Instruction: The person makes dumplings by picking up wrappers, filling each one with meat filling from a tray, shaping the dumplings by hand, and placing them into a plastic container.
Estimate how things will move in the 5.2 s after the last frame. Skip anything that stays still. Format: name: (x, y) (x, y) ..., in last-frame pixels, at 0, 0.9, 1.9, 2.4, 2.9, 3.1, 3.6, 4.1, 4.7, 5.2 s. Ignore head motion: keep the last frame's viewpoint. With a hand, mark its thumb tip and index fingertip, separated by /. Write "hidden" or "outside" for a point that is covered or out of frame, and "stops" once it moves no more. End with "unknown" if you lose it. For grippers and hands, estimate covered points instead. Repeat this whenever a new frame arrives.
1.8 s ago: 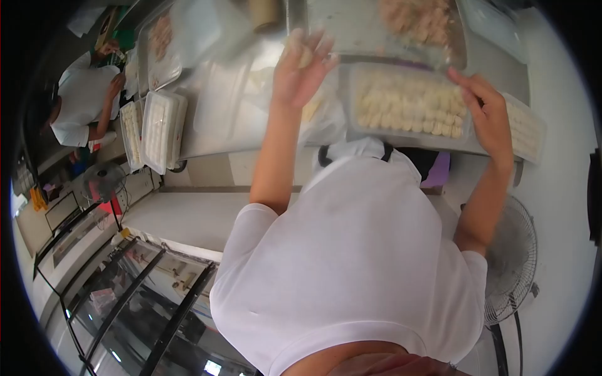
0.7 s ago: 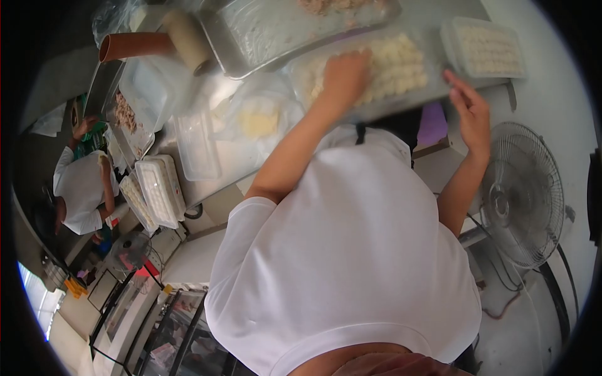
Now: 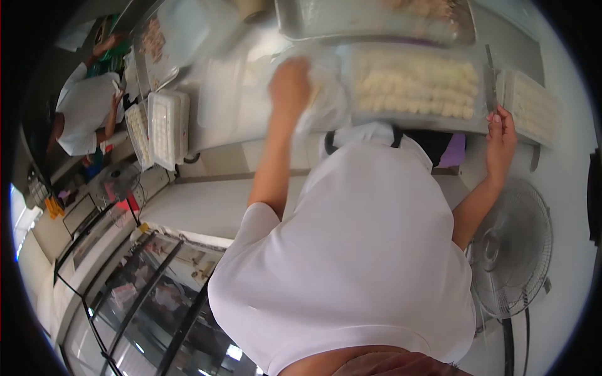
metal filling spatula: (491, 86) (436, 2) (418, 15) (373, 24) (363, 42) (359, 45) (357, 50) (423, 44) (445, 60) (464, 78)
pale yellow dumpling wrapper: hidden (283, 75) (293, 62) (309, 52) (327, 39) (331, 34) (317, 46) (329, 37) (302, 32) (404, 78)
left hand: (305, 71)/(306, 65) (270, 66)/(274, 57) (274, 58)/(283, 44) (290, 52)/(301, 40) (299, 27)/(324, 20) (308, 22)/(330, 20) (342, 60)/(333, 34) (336, 32)/(344, 40) (272, 13)/(295, 19) (412, 75)/(412, 55)
right hand: (497, 113)/(495, 101) (456, 18)/(439, 2) (437, 20)/(429, 17) (405, 29)/(392, 24) (410, 65)/(390, 48) (402, 68)/(378, 51) (398, 66)/(377, 53) (468, 61)/(453, 42) (467, 81)/(461, 64) (477, 102)/(475, 88)

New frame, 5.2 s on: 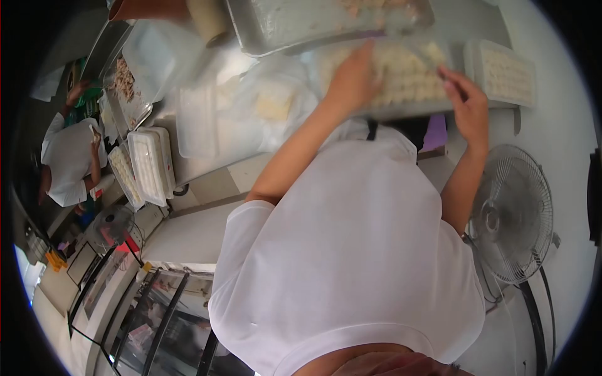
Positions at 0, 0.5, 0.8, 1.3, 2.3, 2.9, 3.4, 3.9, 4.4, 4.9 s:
metal filling spatula: (429, 58) (439, 57) (435, 56) (396, 36) outside outside (362, 21) (338, 32) (341, 27) (372, 30)
pale yellow dumpling wrapper: hidden hidden hidden (277, 106) (230, 91) (233, 84) (253, 77) (297, 28) (301, 24) (285, 31)
left hand: (377, 67)/(373, 47) (380, 75)/(371, 61) (277, 107)/(271, 103) (269, 103)/(267, 102) (218, 91)/(225, 88) (241, 80)/(236, 76) (240, 78)/(240, 70) (274, 29)/(290, 13) (283, 21)/(292, 8) (265, 26)/(276, 13)
right hand: (446, 79)/(442, 66) (453, 81)/(449, 67) (440, 75)/(434, 65) (415, 49)/(407, 43) (408, 6)/outside outside (382, 8)/(374, 4) (363, 30)/(350, 22) (373, 38)/(356, 26) (397, 22)/(396, 21)

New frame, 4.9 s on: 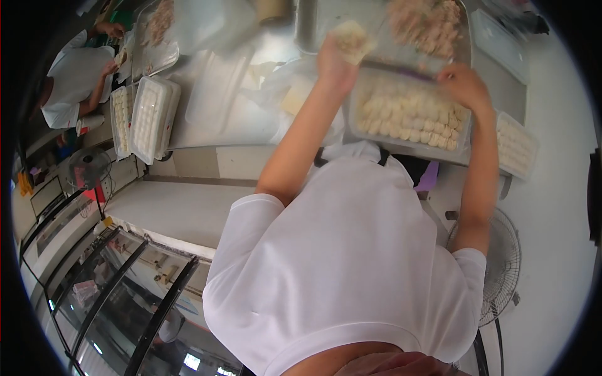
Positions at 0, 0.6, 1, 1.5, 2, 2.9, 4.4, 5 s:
metal filling spatula: (419, 72) (405, 62) (406, 65) (477, 81) (484, 119) (480, 127) (453, 51) (423, 58)
pale yellow dumpling wrapper: (351, 42) (356, 38) (365, 60) (336, 47) (390, 84) (393, 107) hidden hidden
pale yellow dumpling wrapper: hidden hidden hidden hidden hidden hidden (284, 71) (327, 64)
left hand: (336, 30)/(350, 23) (352, 47)/(356, 23) (371, 70)/(366, 54) (322, 29)/(335, 38) (401, 78)/(397, 80) (396, 111)/(400, 99) (293, 68)/(289, 58) (316, 57)/(325, 50)
right hand: (442, 75)/(441, 73) (427, 77)/(422, 64) (425, 82)/(416, 71) (483, 99)/(484, 87) (482, 137)/(487, 128) (477, 143)/(481, 133) (472, 66)/(462, 55) (443, 64)/(437, 60)

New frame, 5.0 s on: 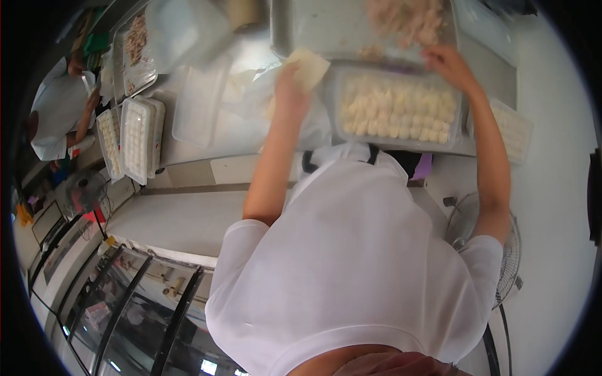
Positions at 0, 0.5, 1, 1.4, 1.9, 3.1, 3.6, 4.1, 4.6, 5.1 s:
metal filling spatula: (406, 52) (397, 62) (416, 58) (424, 59) (409, 53) hidden (460, 109) (457, 107) (451, 101) (450, 98)
pale yellow dumpling wrapper: (307, 69) (349, 41) (352, 41) (350, 35) (355, 35) (339, 71) (370, 96) (370, 101) hidden hidden
left hand: (294, 62)/(303, 53) (330, 27)/(345, 19) (334, 31)/(346, 21) (331, 23)/(347, 16) (358, 56)/(356, 21) (314, 59)/(326, 65) (378, 97)/(375, 75) (379, 108)/(377, 96) (285, 117)/(278, 112) (290, 120)/(284, 116)
right hand: (428, 56)/(421, 52) (427, 79)/(419, 65) (424, 77)/(420, 64) (455, 64)/(454, 63) (427, 73)/(426, 62) unknown

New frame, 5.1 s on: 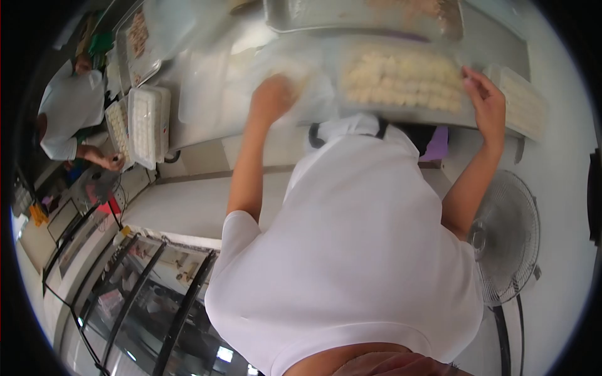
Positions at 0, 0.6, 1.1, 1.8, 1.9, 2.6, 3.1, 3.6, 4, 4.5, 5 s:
metal filling spatula: (455, 58) (468, 98) (448, 89) (436, 81) (426, 79) (431, 15) (413, 9) (396, 13) (388, 9) (353, 14) (362, 19)
pale yellow dumpling wrapper: hidden (288, 83) (248, 69) (264, 70) (275, 63) (284, 71) (280, 67) (293, 50) (296, 48) (292, 40) (310, 4)
left hand: (291, 92)/(285, 89) (282, 73)/(280, 73) (241, 62)/(247, 56) (255, 64)/(261, 49) (262, 61)/(267, 49) (273, 64)/(281, 54) (258, 63)/(269, 51) (275, 47)/(284, 36) (274, 42)/(284, 31) (269, 40)/(281, 25) (324, 39)/(320, 9)
right hand: (467, 78)/(465, 67) (488, 113)/(490, 110) (472, 105)/(474, 100) (460, 95)/(462, 89) (446, 90)/(447, 84) (457, 27)/(446, 15) (433, 18)/(422, 13) (421, 12)/(412, 8) (412, 5)/(403, 1) (385, 18)/(372, 12) (400, 40)/(381, 23)

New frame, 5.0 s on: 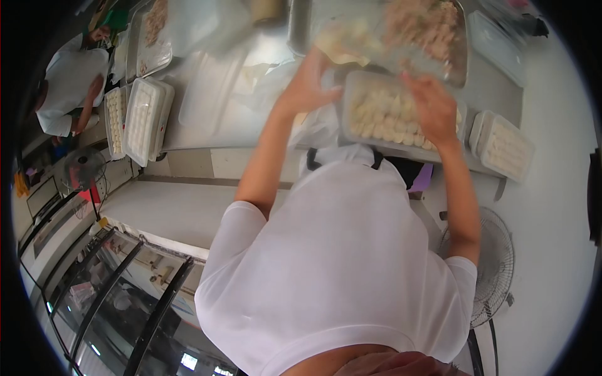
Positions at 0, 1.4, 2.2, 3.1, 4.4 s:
metal filling spatula: (386, 64) (456, 106) (458, 109) (447, 85) (399, 63)
pale yellow dumpling wrapper: (346, 42) (345, 84) (354, 101) hidden hidden
pale yellow dumpling wrapper: hidden hidden hidden (266, 75) (293, 77)
left hand: (352, 79)/(353, 48) (352, 88)/(350, 70) (359, 103)/(360, 92) (271, 70)/(274, 69) (283, 71)/(289, 63)
right hand: (414, 89)/(402, 71) (464, 125)/(464, 111) (464, 130)/(465, 116) (461, 101)/(457, 86) (418, 65)/(414, 63)

